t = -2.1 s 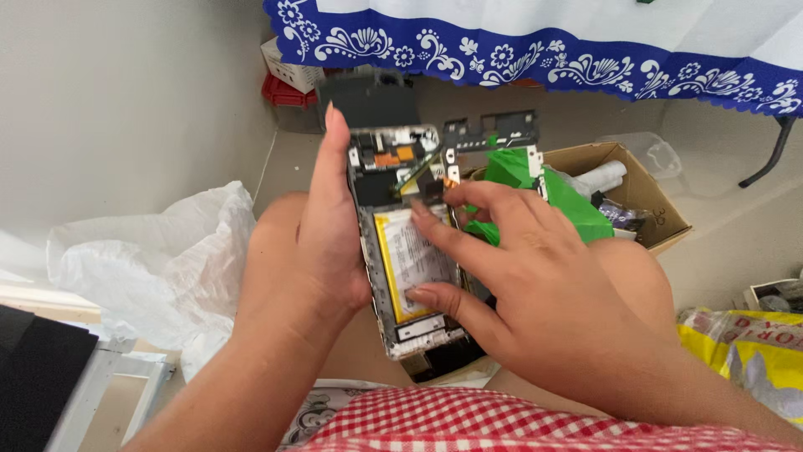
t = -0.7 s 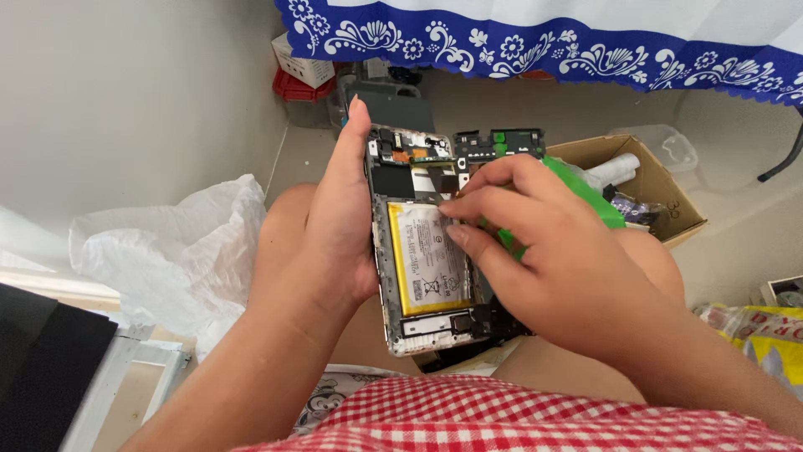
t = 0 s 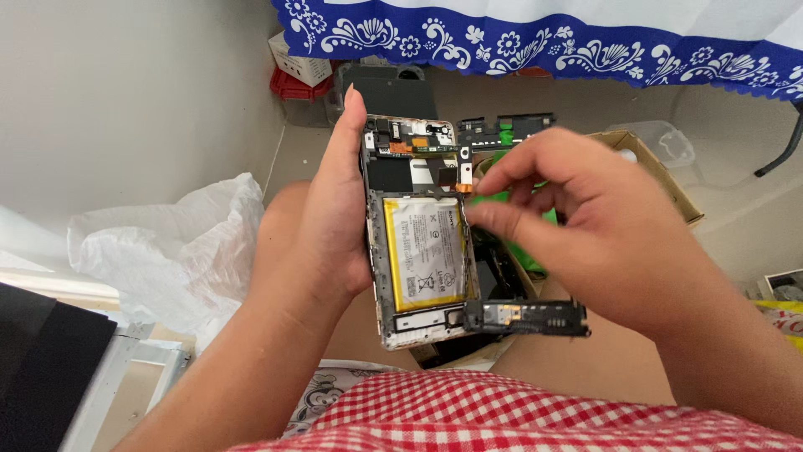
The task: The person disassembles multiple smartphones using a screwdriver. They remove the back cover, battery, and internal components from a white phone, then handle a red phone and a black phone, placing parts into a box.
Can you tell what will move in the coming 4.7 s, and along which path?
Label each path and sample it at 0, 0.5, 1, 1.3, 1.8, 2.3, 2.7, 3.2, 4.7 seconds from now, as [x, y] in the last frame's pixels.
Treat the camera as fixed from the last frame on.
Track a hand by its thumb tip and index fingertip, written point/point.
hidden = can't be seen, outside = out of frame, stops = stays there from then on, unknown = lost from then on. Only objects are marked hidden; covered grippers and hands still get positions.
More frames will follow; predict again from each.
opened phone with yellow-edged battery: [420, 232] [445, 263] [447, 280] [451, 292] [434, 292] [433, 294] [439, 292] [457, 288] [621, 309]
black back cover stacked with phone chassis: [391, 94] [423, 113] [430, 136] [438, 153] [442, 168] [444, 169] [442, 161] [466, 161] [656, 204]
small black phone component: hidden hidden hidden hidden [493, 132] [501, 142] [503, 156] [557, 175] hidden
left hand: [346, 98]/[438, 128] [376, 117]/[483, 146] [397, 134]/[498, 184] [421, 156]/[504, 203] [398, 162]/[489, 201] [395, 159]/[492, 195] [395, 155]/[498, 191] [425, 160]/[519, 200] [639, 203]/[678, 242]
right hand: [478, 220]/[486, 189] [436, 182]/[452, 146] [442, 191]/[458, 167] [457, 200]/[466, 189] [525, 111]/[518, 124] [526, 124]/[505, 120] [531, 139]/[498, 137] [580, 167]/[551, 163] [708, 403]/[692, 401]

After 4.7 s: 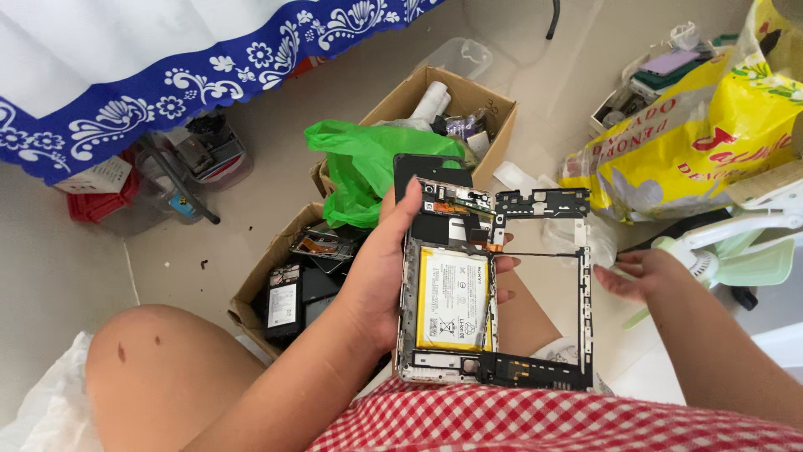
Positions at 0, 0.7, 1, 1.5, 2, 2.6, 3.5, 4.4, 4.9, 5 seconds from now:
opened phone with yellow-edged battery: [452, 280] [335, 294] [245, 325] [239, 343] [264, 329] [276, 334] [318, 260] [348, 207] [335, 192] [329, 200]
black back cover stacked with phone chassis: [427, 171] [237, 209] [117, 260] [110, 286] [190, 352] [191, 355] [165, 336] [225, 300] [238, 308] [244, 309]
left hand: [408, 182]/[467, 190] [232, 218]/[327, 209] [118, 272]/[230, 239] [109, 301]/[206, 270] [152, 296]/[227, 266] [196, 320]/[227, 290] [73, 318]/[150, 311] [171, 313]/[178, 297] [190, 315]/[203, 291] [199, 314]/[212, 288]
right hand: [626, 258]/[617, 262] [388, 233]/[350, 254] [316, 227]/[282, 272] [216, 311]/[271, 307] [205, 376]/[301, 264] [271, 296]/[282, 234] [315, 220]/[296, 202] [342, 179]/[337, 169] [329, 168]/[318, 163] [333, 174]/[329, 169]

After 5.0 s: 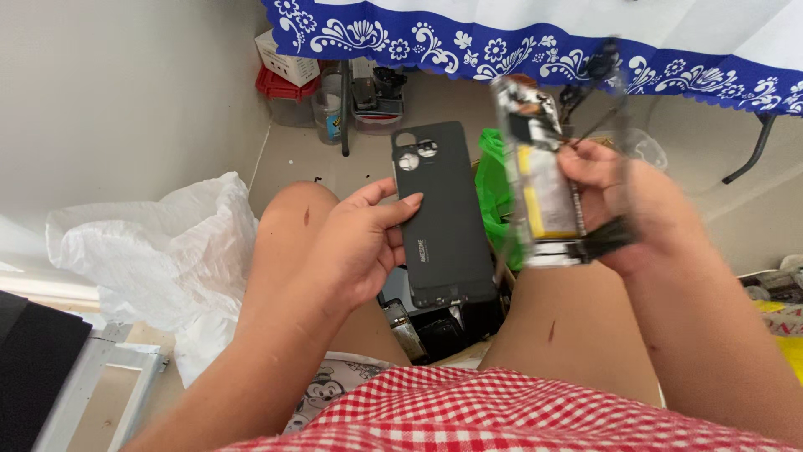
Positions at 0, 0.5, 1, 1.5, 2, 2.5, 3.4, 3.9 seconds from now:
opened phone with yellow-edged battery: [541, 173] [505, 192] [485, 199] [511, 197] [491, 187] [375, 189] [235, 268] hidden
black back cover stacked with phone chassis: [442, 213] [461, 239] [447, 267] [456, 257] [449, 261] [362, 279] [264, 293] hidden
white plastic bag: [161, 257] [161, 257] [161, 257] [161, 257] [161, 257] [161, 257] [184, 260] [197, 287]
left hand: [413, 195]/[425, 183] [427, 190]/[453, 175] [411, 187]/[485, 202] [399, 195]/[468, 202] [405, 177]/[470, 197] [320, 165]/[342, 186] [161, 334]/[89, 264] [113, 346]/[11, 257]
right hand: [568, 155]/[558, 149] [528, 172]/[514, 172] [511, 183]/[502, 170] [544, 186]/[527, 173] [531, 172]/[520, 162] [397, 183]/[394, 166] [228, 257]/[235, 266] [280, 231]/[289, 175]

